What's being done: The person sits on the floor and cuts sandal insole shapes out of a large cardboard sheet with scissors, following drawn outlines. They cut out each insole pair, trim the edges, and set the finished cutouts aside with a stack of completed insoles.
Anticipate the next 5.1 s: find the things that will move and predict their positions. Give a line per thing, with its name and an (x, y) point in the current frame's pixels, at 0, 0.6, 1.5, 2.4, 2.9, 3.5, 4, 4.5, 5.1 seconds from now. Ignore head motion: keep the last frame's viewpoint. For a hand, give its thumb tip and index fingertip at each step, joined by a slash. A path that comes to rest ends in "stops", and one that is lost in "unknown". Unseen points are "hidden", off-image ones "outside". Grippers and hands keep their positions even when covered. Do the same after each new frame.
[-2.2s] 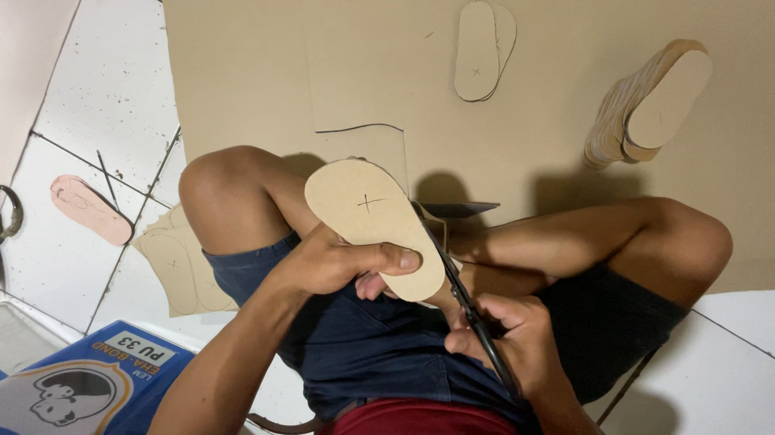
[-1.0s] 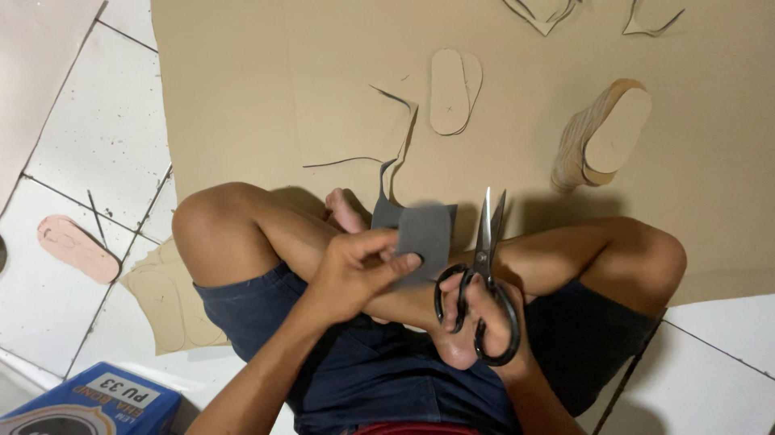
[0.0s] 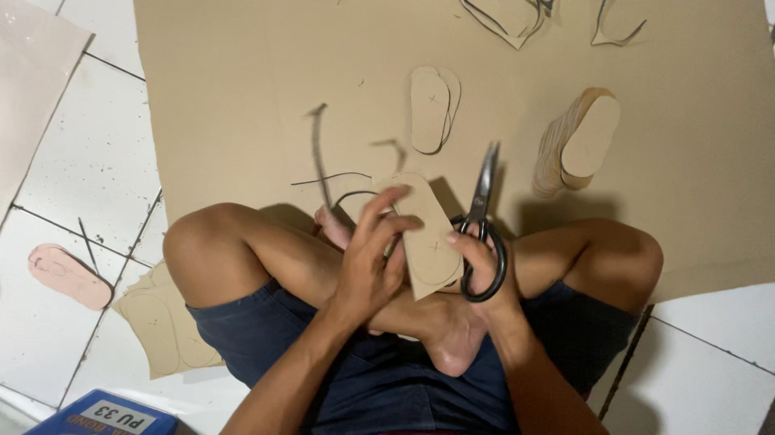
black-handled scissors: (477, 215) (455, 304) (450, 314) (440, 307) (432, 312) (442, 304) (446, 309) (440, 309) (430, 314)
cardboard piece with insole outline: (426, 236) (404, 283) (402, 325) (371, 338) (342, 333) (350, 292) (351, 291) (347, 274) (345, 258)
left hand: (396, 238)/(404, 223) (383, 248)/(397, 233) (396, 275)/(408, 284) (391, 287)/(405, 287) (379, 292)/(338, 296) (395, 275)/(374, 241) (400, 282)/(402, 255) (397, 281)/(398, 273) (383, 290)/(385, 290)
right hand: (458, 231)/(450, 234) (433, 318)/(425, 310) (429, 329)/(424, 318) (422, 339)/(428, 335) (423, 353)/(421, 335) (427, 329)/(419, 310) (441, 344)/(415, 314) (436, 353)/(430, 333) (435, 369)/(421, 339)

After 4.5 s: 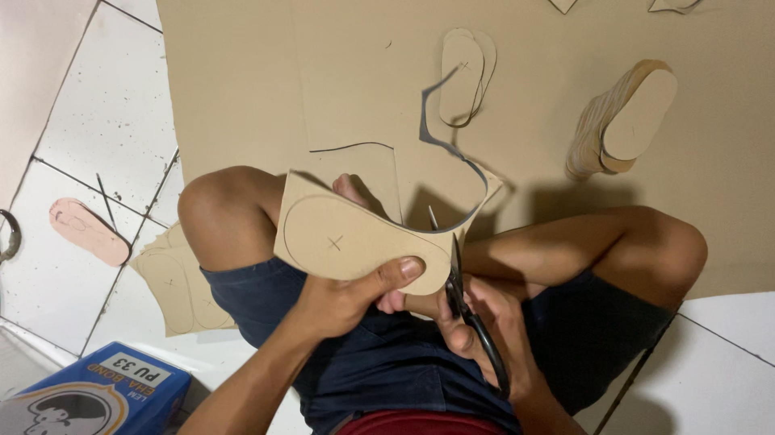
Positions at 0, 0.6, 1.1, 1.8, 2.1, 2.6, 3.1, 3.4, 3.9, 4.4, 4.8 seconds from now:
black-handled scissors: (457, 290) (446, 295) (451, 301) (471, 323) (472, 319) (479, 327) (470, 318) (458, 305) (457, 293) (456, 293) (465, 286)
cardboard piece with insole outline: (363, 248) (362, 231) (381, 228) (405, 255) (410, 269) (423, 293) (423, 309) (413, 317) (407, 325) (389, 323) (383, 273)
left hand: (414, 259)/(415, 250) (400, 267)/(401, 267) (393, 240)/(405, 249) (413, 260)/(426, 280) (406, 256)/(421, 270) (409, 259)/(431, 259) (417, 266)/(438, 267) (415, 267)/(431, 270) (418, 279)/(437, 274) (412, 285)/(430, 284) (378, 221)/(391, 218)
right hand: (450, 335)/(443, 314) (447, 351)/(433, 319) (439, 332)/(444, 324) (438, 326)/(437, 313) (443, 322)/(441, 312) (453, 319)/(446, 307) (446, 317)/(446, 305) (442, 321)/(437, 307) (442, 323)/(444, 314) (438, 330)/(447, 323) (451, 316)/(448, 307)

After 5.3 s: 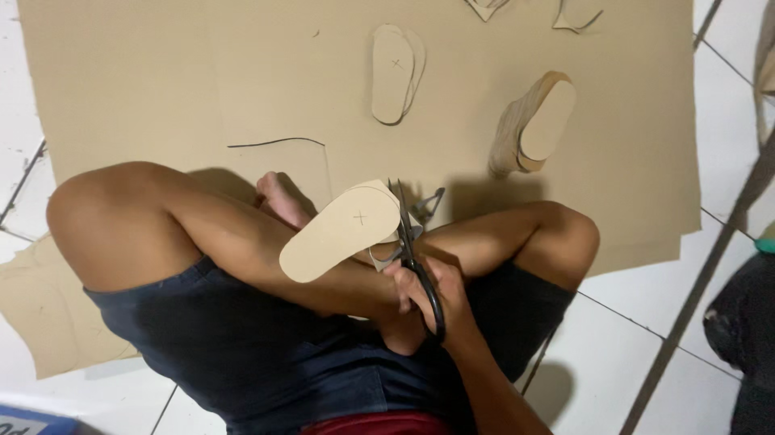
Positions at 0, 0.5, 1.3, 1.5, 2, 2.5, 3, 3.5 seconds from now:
black-handled scissors: (408, 248) (414, 245) (407, 248) (403, 262) (404, 281) (405, 289) (400, 291) (397, 297)
cardboard piece with insole outline: (341, 232) (354, 219) (327, 235) (320, 243) (319, 274) (311, 275) (304, 270) (297, 266)
left hand: (285, 289)/(286, 250) (378, 257)/(376, 233) (352, 268)/(347, 245) (341, 258)/(339, 237) (352, 248)/(368, 252) (353, 252)/(371, 252) (355, 262)/(363, 249) (349, 270)/(353, 257)
right hand: (400, 268)/(391, 270) (401, 264)/(394, 268) (411, 278)/(388, 277) (389, 290)/(381, 280) (398, 316)/(383, 290) (403, 325)/(392, 307) (397, 330)/(397, 322) (396, 341)/(383, 322)

